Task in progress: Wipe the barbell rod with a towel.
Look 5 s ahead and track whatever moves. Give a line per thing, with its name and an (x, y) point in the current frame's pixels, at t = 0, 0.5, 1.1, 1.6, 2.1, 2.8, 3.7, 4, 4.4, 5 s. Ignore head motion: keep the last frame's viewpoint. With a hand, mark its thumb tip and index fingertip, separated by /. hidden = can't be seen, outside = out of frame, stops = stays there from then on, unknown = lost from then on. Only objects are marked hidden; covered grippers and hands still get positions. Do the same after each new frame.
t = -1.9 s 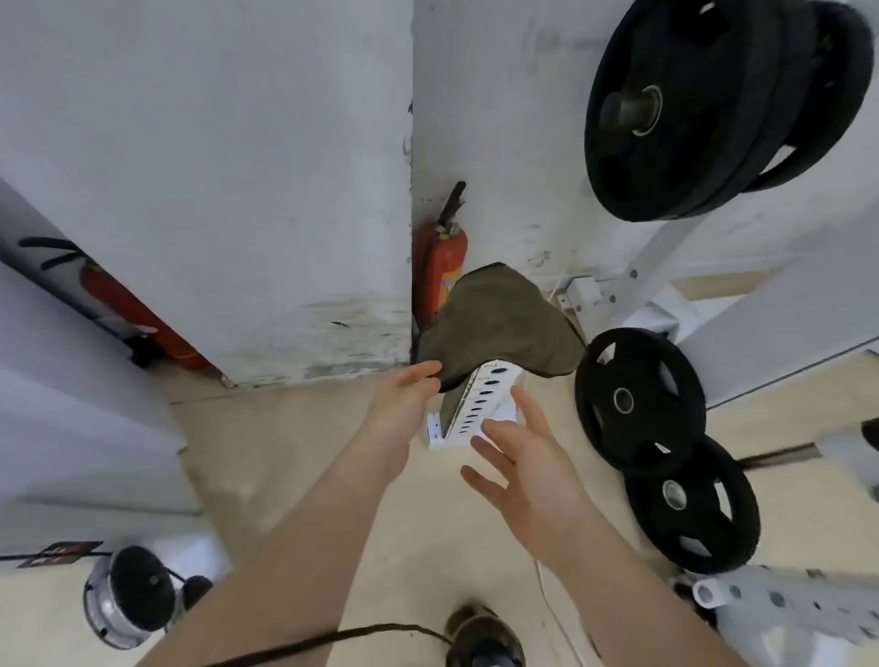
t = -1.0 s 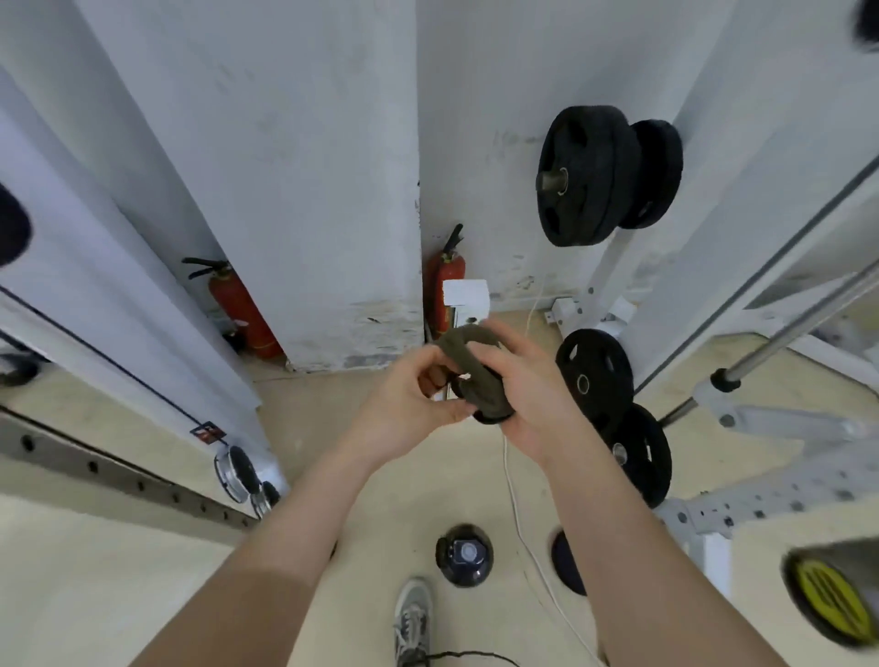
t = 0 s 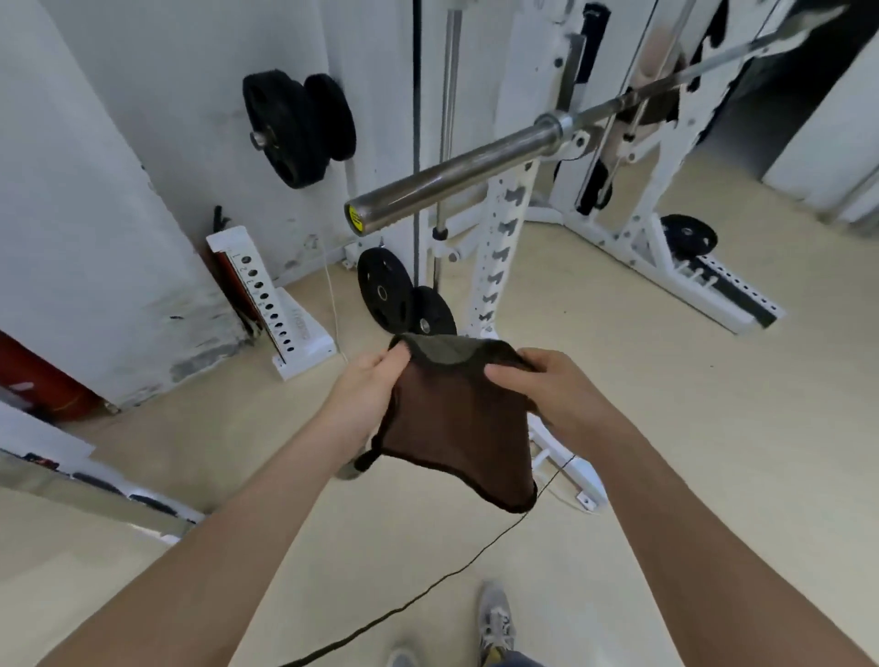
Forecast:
small brown and olive towel: (456, 415) (751, 302) outside (733, 144) (624, 123) (612, 120) (616, 122) (601, 111) (596, 128) (626, 110)
left hand: (413, 340)/(426, 375) (703, 246)/(712, 262) (856, 165)/(870, 161) (693, 65)/(729, 64) (620, 117)/(611, 107) (603, 129)/(590, 111) (599, 134)/(582, 112) (601, 119)/(591, 119) (598, 110)/(580, 94) (614, 113)/(602, 91)
right hand: (479, 367)/(483, 377) (824, 286)/(821, 295) outside (781, 111)/(768, 101) (647, 115)/(632, 92) (639, 128)/(626, 111) (633, 106)/(618, 105) (612, 105)/(602, 107) (609, 128)/(595, 111) (633, 105)/(615, 98)

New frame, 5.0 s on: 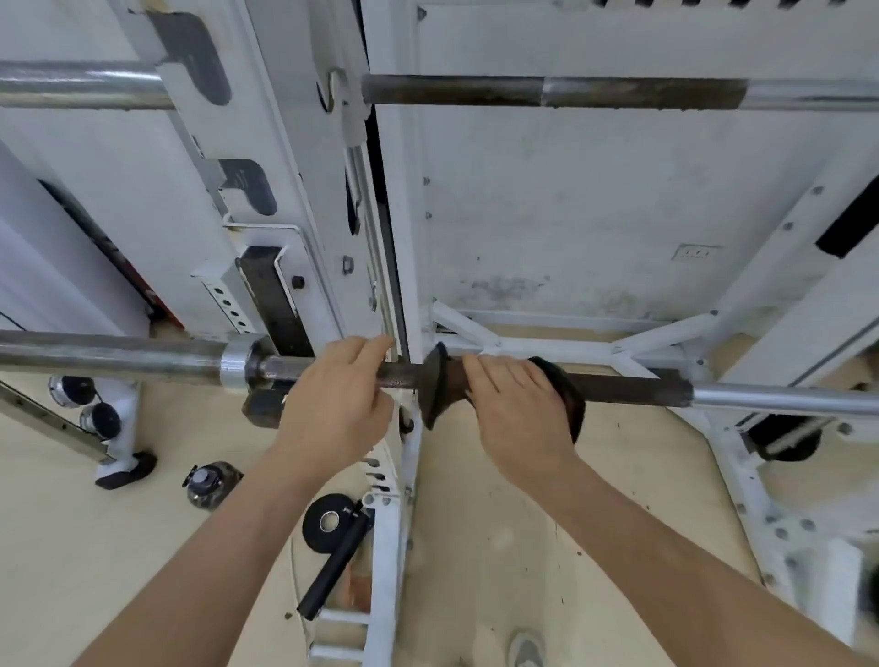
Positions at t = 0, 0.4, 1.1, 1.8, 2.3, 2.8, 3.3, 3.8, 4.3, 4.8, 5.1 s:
small brown and olive towel: (497, 389) (505, 399) (545, 392) (527, 394) (562, 390) (542, 384) (580, 411) (581, 512) (565, 437) (574, 406) (619, 390)
left hand: (375, 391)/(389, 343) (419, 359)/(414, 365) (440, 326)/(424, 355) (435, 353)/(422, 380) (429, 336)/(415, 371) (495, 342)/(488, 372) (549, 340)/(564, 343) (549, 341)/(563, 344) (583, 455)/(565, 440) (507, 362)/(487, 376) (514, 355)/(491, 362)
right hand: (490, 393)/(480, 360) (465, 371)/(474, 383) (547, 404)/(528, 364) (494, 385)/(487, 362) (559, 358)/(570, 391) (566, 412)/(563, 377) (561, 424)/(555, 374) (616, 522)/(603, 504) (589, 393)/(585, 357) (582, 406)/(566, 379) (539, 379)/(543, 370)

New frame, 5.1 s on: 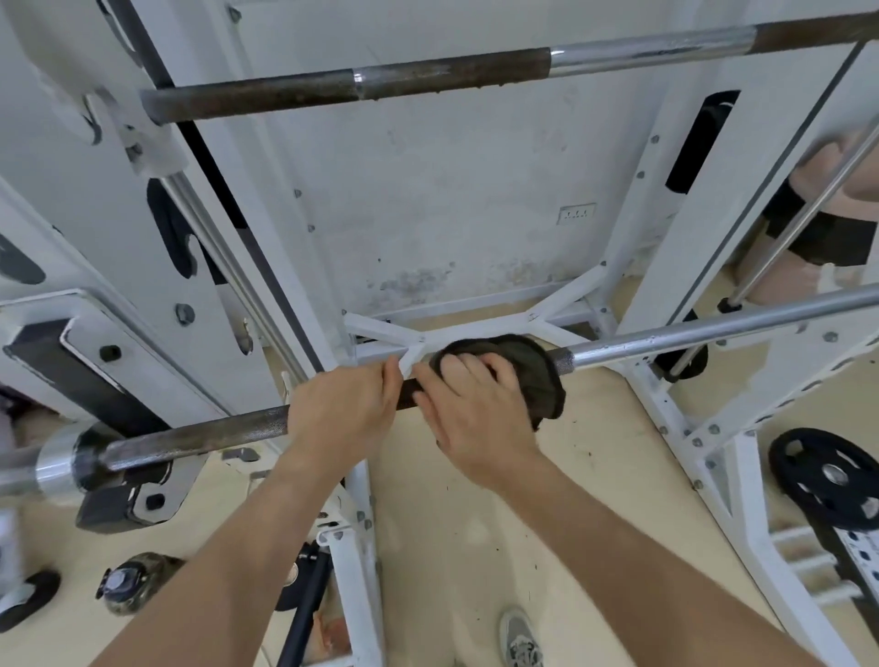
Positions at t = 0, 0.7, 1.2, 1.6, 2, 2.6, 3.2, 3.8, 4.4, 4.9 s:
small brown and olive towel: (505, 374) (589, 365) (551, 389) (637, 362) (685, 348) (630, 348) (632, 345) (651, 350) (669, 348) (673, 346)
left hand: (392, 368)/(379, 377) (370, 389)/(368, 397) (536, 328)/(521, 344) (533, 327)/(518, 351) (536, 325)/(525, 351) (529, 329)/(515, 350) (521, 339)/(520, 348) (545, 344)/(514, 379) (548, 335)/(539, 326) (560, 342)/(558, 379)
right hand: (426, 384)/(432, 372) (525, 354)/(520, 352) (553, 388)/(573, 353) (610, 348)/(649, 332) (669, 338)/(713, 333) (640, 341)/(643, 338) (609, 338)/(600, 337) (591, 327)/(575, 354) (625, 335)/(615, 337) (624, 334)/(614, 347)

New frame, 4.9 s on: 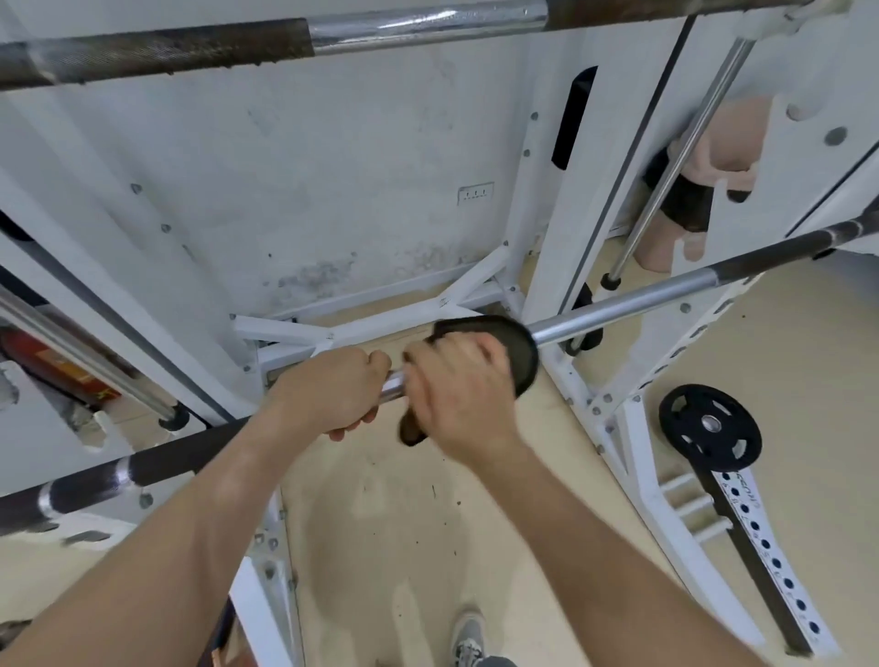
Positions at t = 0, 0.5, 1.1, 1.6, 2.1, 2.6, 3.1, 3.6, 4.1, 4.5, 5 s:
small brown and olive towel: (481, 358) (478, 365) (661, 305) (695, 279) (667, 301) (625, 299) (673, 299) (710, 274) (737, 268) (809, 235) (810, 235)
left hand: (371, 362)/(367, 404) (345, 419)/(349, 407) (454, 368)/(444, 346) (484, 320)/(487, 284) (521, 309)/(509, 345) (599, 290)/(594, 320) (623, 253)/(624, 256) (626, 284)/(592, 299) (655, 271)/(638, 292) (686, 253)/(668, 252) (702, 251)/(700, 279)
right hand: (425, 350)/(428, 361) (423, 354)/(433, 369) (621, 297)/(610, 305) (664, 274)/(647, 284) (644, 275)/(626, 272) (685, 288)/(659, 285) (643, 317)/(659, 266) (681, 246)/(679, 272) (720, 250)/(705, 270) (765, 243)/(741, 248) (782, 230)/(749, 244)

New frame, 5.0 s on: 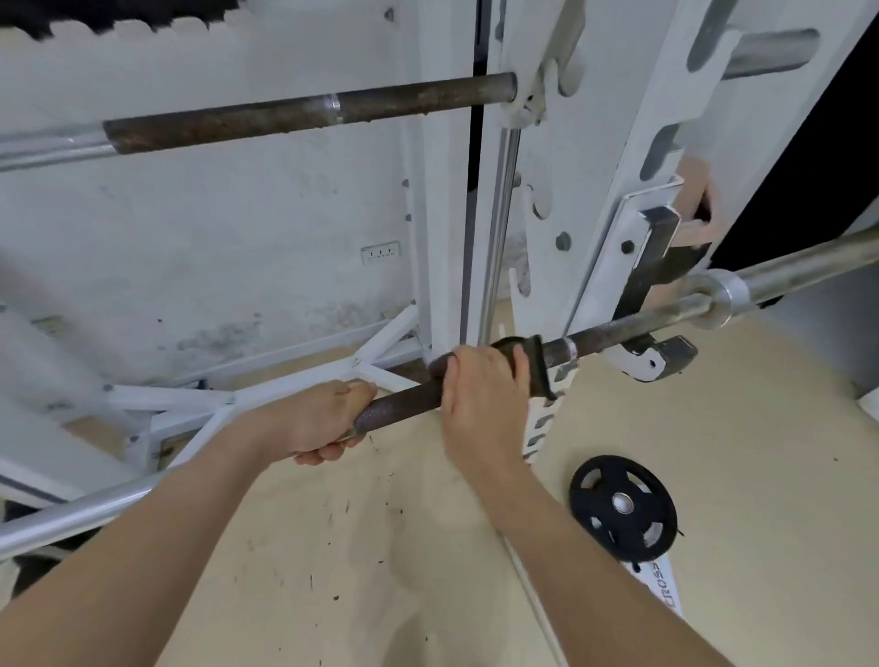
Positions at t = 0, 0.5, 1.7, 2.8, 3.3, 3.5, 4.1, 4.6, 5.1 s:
small brown and olive towel: (505, 366) (518, 359) (488, 384) (578, 323) (580, 337) (553, 341) (544, 355) (575, 330) (321, 435)
left hand: (375, 387)/(351, 428) (376, 399)/(357, 434) (393, 444)/(391, 408) (562, 364)/(538, 359) (538, 372)/(501, 377) (538, 373)/(506, 383) (432, 404)/(409, 398) (407, 412)/(394, 402) (295, 413)/(307, 365)
right hand: (462, 363)/(448, 372) (475, 379)/(460, 370) (491, 357)/(490, 362) (575, 338)/(584, 336) (572, 348)/(569, 334) (568, 348)/(549, 339) (480, 389)/(446, 365) (535, 318)/(556, 338) (296, 381)/(280, 397)

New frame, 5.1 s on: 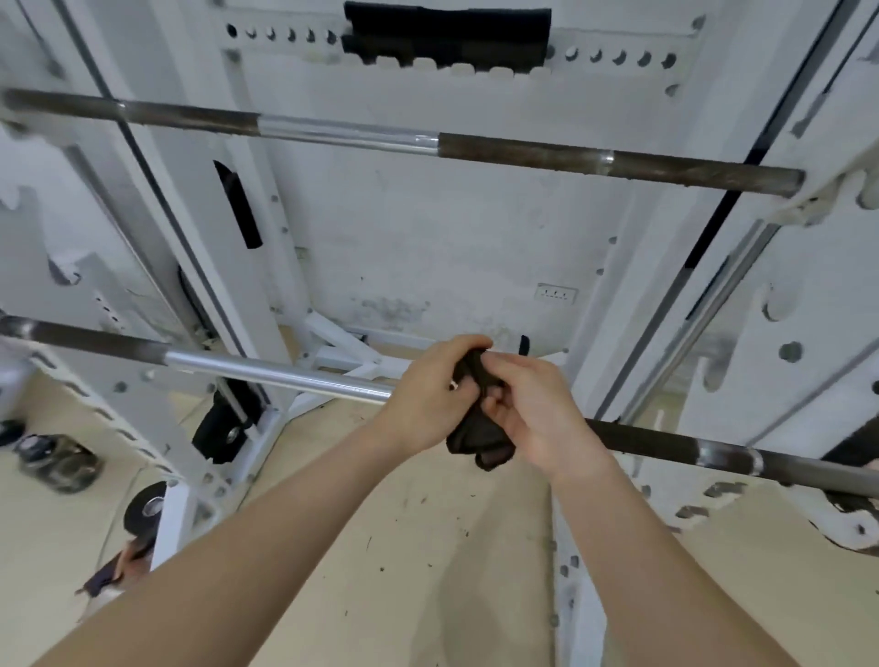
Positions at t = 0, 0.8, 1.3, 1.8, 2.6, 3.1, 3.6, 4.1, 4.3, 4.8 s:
small brown and olive towel: (479, 410) (177, 367) (73, 352) outside outside outside outside outside outside outside
left hand: (468, 383)/(491, 352) (134, 355)/(159, 332) (26, 342)/(49, 326) outside outside outside outside outside outside outside
right hand: (481, 360)/(467, 365) (169, 362)/(193, 340) (59, 347)/(58, 319) outside outside outside outside outside outside outside

